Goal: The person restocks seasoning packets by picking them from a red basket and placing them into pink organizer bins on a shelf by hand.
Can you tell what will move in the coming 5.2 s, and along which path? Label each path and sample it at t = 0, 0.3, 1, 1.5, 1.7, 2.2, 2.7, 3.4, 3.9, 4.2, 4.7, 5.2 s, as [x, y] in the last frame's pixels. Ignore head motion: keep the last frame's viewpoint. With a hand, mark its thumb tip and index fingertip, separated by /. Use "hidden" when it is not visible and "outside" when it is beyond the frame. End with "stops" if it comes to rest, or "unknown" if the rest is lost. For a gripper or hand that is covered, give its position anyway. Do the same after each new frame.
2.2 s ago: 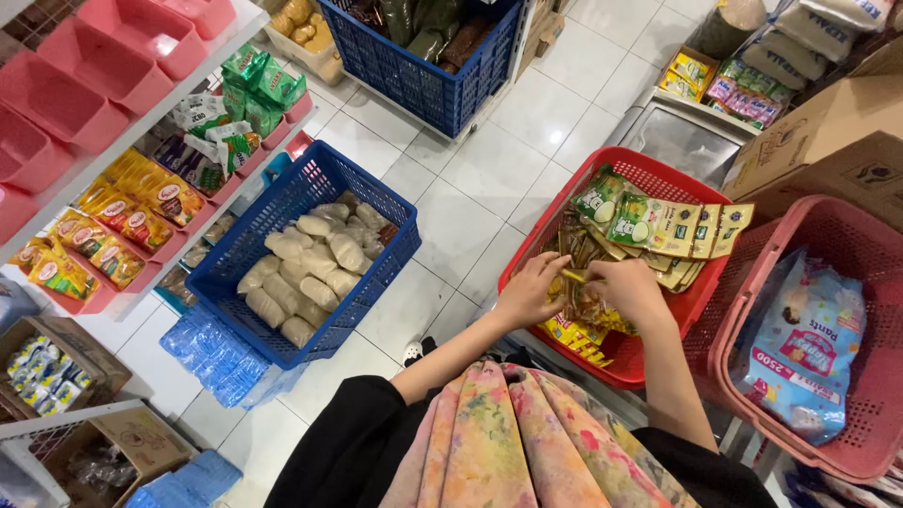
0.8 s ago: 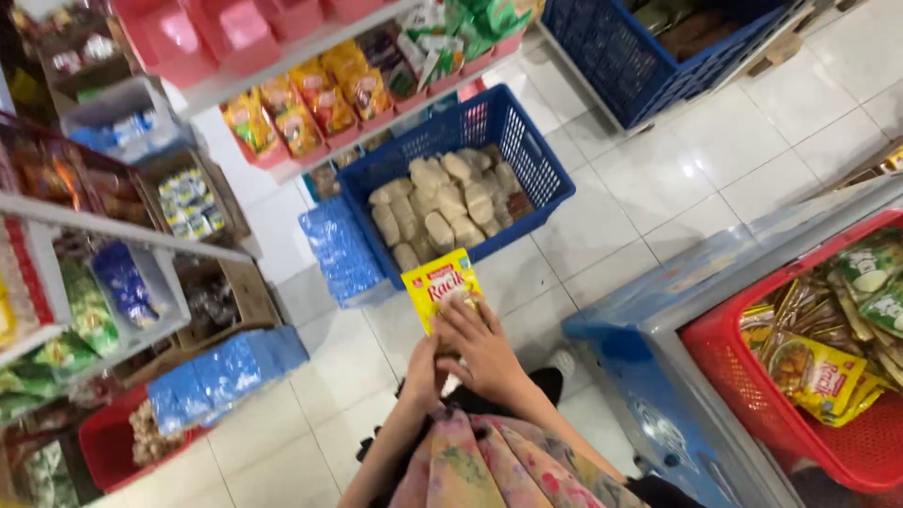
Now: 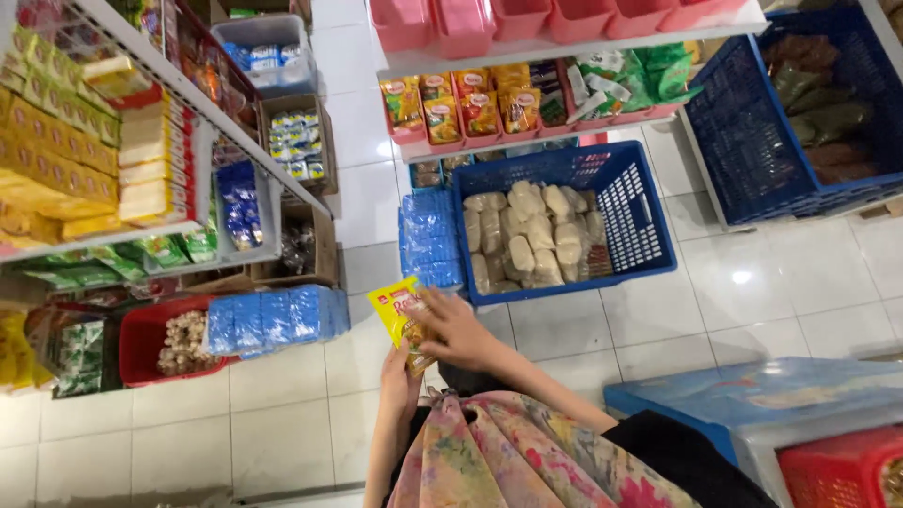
yellow Racik seasoning packet: [406, 322] [405, 271] [397, 209] [464, 52] outside [499, 16] [527, 90] [529, 132] [516, 116] [502, 83] [440, 48] [422, 41]
pink organizer bin: [401, 20] [401, 20] [401, 20] [401, 20] [401, 20] [401, 20] [401, 20] [401, 20] [417, 44] [415, 51] [414, 68] [415, 69]
pink organizer bin: [463, 20] [463, 20] [463, 20] [463, 20] [463, 20] [463, 20] [463, 20] [497, 44] [484, 61] stops
left hand: [401, 340]/[416, 326] [393, 291]/[405, 282] [385, 232]/[393, 229] [425, 94]/[432, 73] [439, 53]/[444, 9] [461, 46]/[468, 24] [472, 96]/[476, 55] [478, 83]/[477, 71] [460, 120]/[474, 89] [463, 131]/[464, 116] [406, 111]/[381, 75] [394, 73]/[366, 41]
right hand: [420, 345]/[409, 305] [451, 273]/[442, 267] [428, 231]/[427, 222] [495, 99]/[492, 83] [487, 62]/[501, 23] [512, 55]/[520, 20] [550, 112]/[560, 101] [551, 152]/[555, 139] [533, 138]/[537, 131] [517, 107]/[523, 101] [464, 67]/[467, 60] [447, 46]/[448, 38]

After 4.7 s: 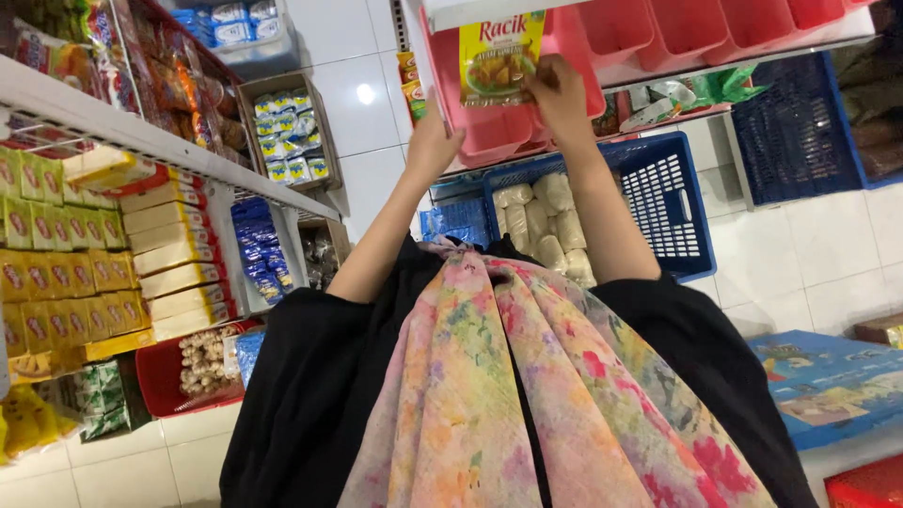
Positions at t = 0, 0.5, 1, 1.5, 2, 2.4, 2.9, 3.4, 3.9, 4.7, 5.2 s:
yellow Racik seasoning packet: [501, 54] [472, 33] [454, 26] [424, 7] [441, 44] stops
pink organizer bin: [483, 96] [475, 80] [427, 108] stops
pink organizer bin: [571, 63] [571, 63] [571, 63] [571, 63] [571, 63] [547, 51] [514, 74] stops
pink organizer bin: [618, 28] [618, 28] [618, 28] [618, 28] [618, 28] [601, 43] [598, 10] [583, 56] stops
pink organizer bin: [689, 25] [689, 25] [689, 25] [689, 25] [689, 25] [689, 25] [689, 25] [663, 23] [633, 20] [720, 37] [798, 19]
pink organizer bin: [758, 20] [758, 20] [758, 20] [758, 20] [758, 20] [758, 20] [758, 20] [758, 20] [758, 20] [650, 46] [659, 37]
left hand: [461, 131]/[432, 89] [446, 86]/[414, 49] [425, 44]/[419, 40] [391, 10]/outside [393, 19]/outside [554, 113]/[559, 95] [584, 64]/[587, 63] [609, 58]/[610, 43] [621, 51]/[621, 45] [656, 93]/[658, 82] [650, 86]/[652, 85]
right hand: [530, 78]/[534, 70] [505, 47]/[506, 37] [485, 34]/[489, 25] unknown

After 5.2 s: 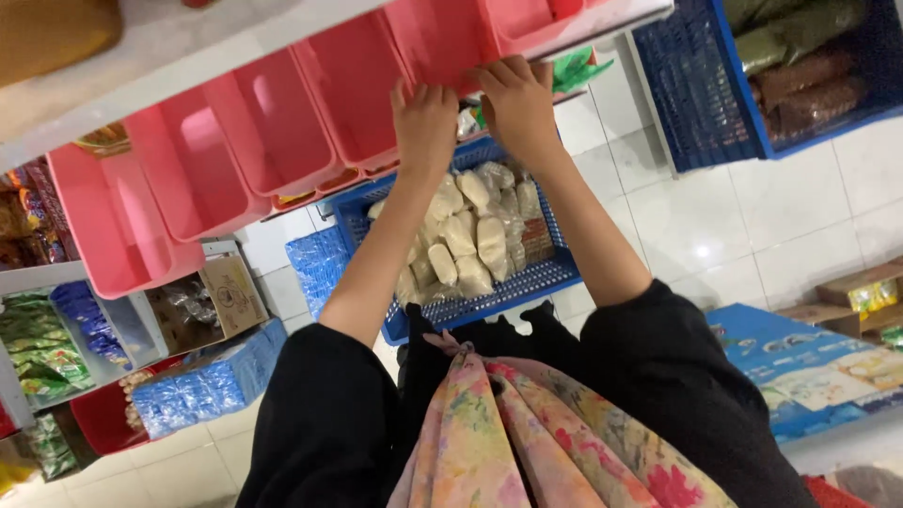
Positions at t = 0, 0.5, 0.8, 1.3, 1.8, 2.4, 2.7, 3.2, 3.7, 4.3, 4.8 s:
pink organizer bin: [444, 42] [439, 65] [433, 80] [439, 129] [439, 129] [439, 129] [439, 129] [439, 129] hidden hidden hidden
pink organizer bin: [529, 17] [529, 17] [529, 17] [529, 17] [458, 52] [475, 94] [467, 107] [432, 67] hidden hidden hidden
pink organizer bin: hidden hidden hidden hidden [543, 22] [547, 58] [545, 74] [517, 55] hidden hidden hidden
left hand: [443, 107]/[446, 105] [444, 124]/[446, 122] [444, 137]/[448, 125] [501, 130]/[502, 113] [467, 90]/[469, 87] [487, 160]/[491, 144] [504, 174]/[502, 137] [545, 305]/[552, 276] [586, 369]/[602, 353] [802, 500]/[823, 497] [786, 426]/[809, 420]
right hand: [488, 99]/[475, 80] [482, 113]/[476, 107] [485, 128]/[477, 112] [581, 90]/[583, 58] [542, 58]/[531, 59] [569, 126]/[539, 124] [576, 141]/[552, 112] [617, 330]/[632, 300] [637, 401]/[669, 382] outside/[879, 507] [818, 428]/[818, 424]

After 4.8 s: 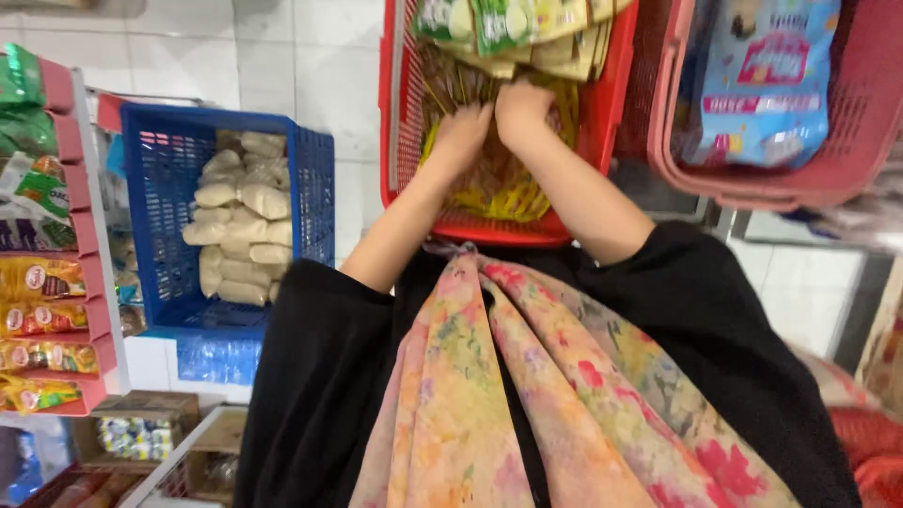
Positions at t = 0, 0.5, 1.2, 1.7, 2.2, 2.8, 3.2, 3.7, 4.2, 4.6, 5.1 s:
yellow Racik seasoning packet: [494, 148] [484, 211] outside outside outside outside outside outside outside outside outside
left hand: [480, 134]/[488, 110] [481, 198]/[485, 176] [265, 499]/[286, 454] outside outside outside outside outside outside outside outside
right hand: [512, 107]/[514, 102] [485, 180]/[489, 172] outside outside outside outside outside outside outside outside outside

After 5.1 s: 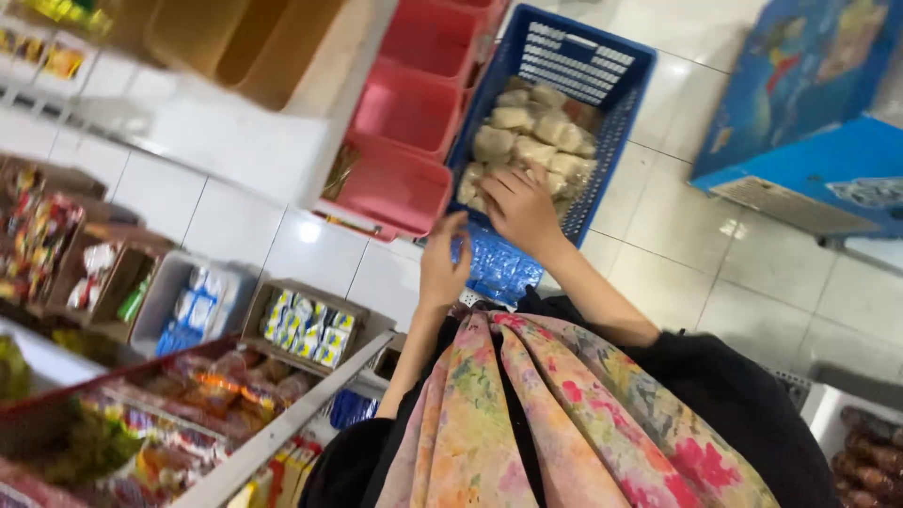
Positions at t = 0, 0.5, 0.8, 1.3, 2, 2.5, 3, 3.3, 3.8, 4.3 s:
yellow Racik seasoning packet: hidden hidden hidden hidden hidden [886, 69] outside outside [739, 334] [673, 425]
left hand: [465, 242]/[462, 215] [635, 299]/[641, 277] [736, 302]/[742, 286] [819, 255]/[825, 244] outside [866, 111]/[856, 80] outside outside [698, 331]/[707, 298] [645, 423]/[635, 393]
right hand: [487, 199]/[482, 186] [696, 281]/[696, 267] [793, 299]/[794, 281] [901, 275]/outside outside [880, 91]/[874, 86] outside outside [736, 331]/[711, 301] [723, 450]/[676, 453]

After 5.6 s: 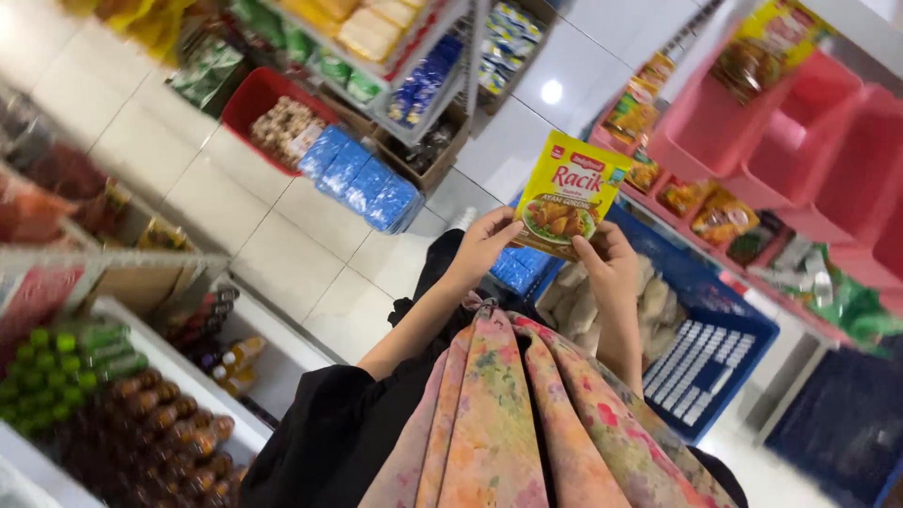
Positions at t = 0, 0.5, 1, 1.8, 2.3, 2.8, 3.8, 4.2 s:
yellow Racik seasoning packet: [569, 195] [591, 134] [653, 85] [639, 151] [639, 151] [639, 151] hidden hidden
left hand: [521, 225]/[526, 222] [532, 156]/[544, 129] [595, 100]/[607, 84] [549, 181]/[566, 166] [539, 505]/outside outside outside outside
right hand: [579, 240]/[584, 226] [584, 188]/[601, 177] [650, 141]/[659, 114] [613, 317]/[638, 305] outside outside outside outside

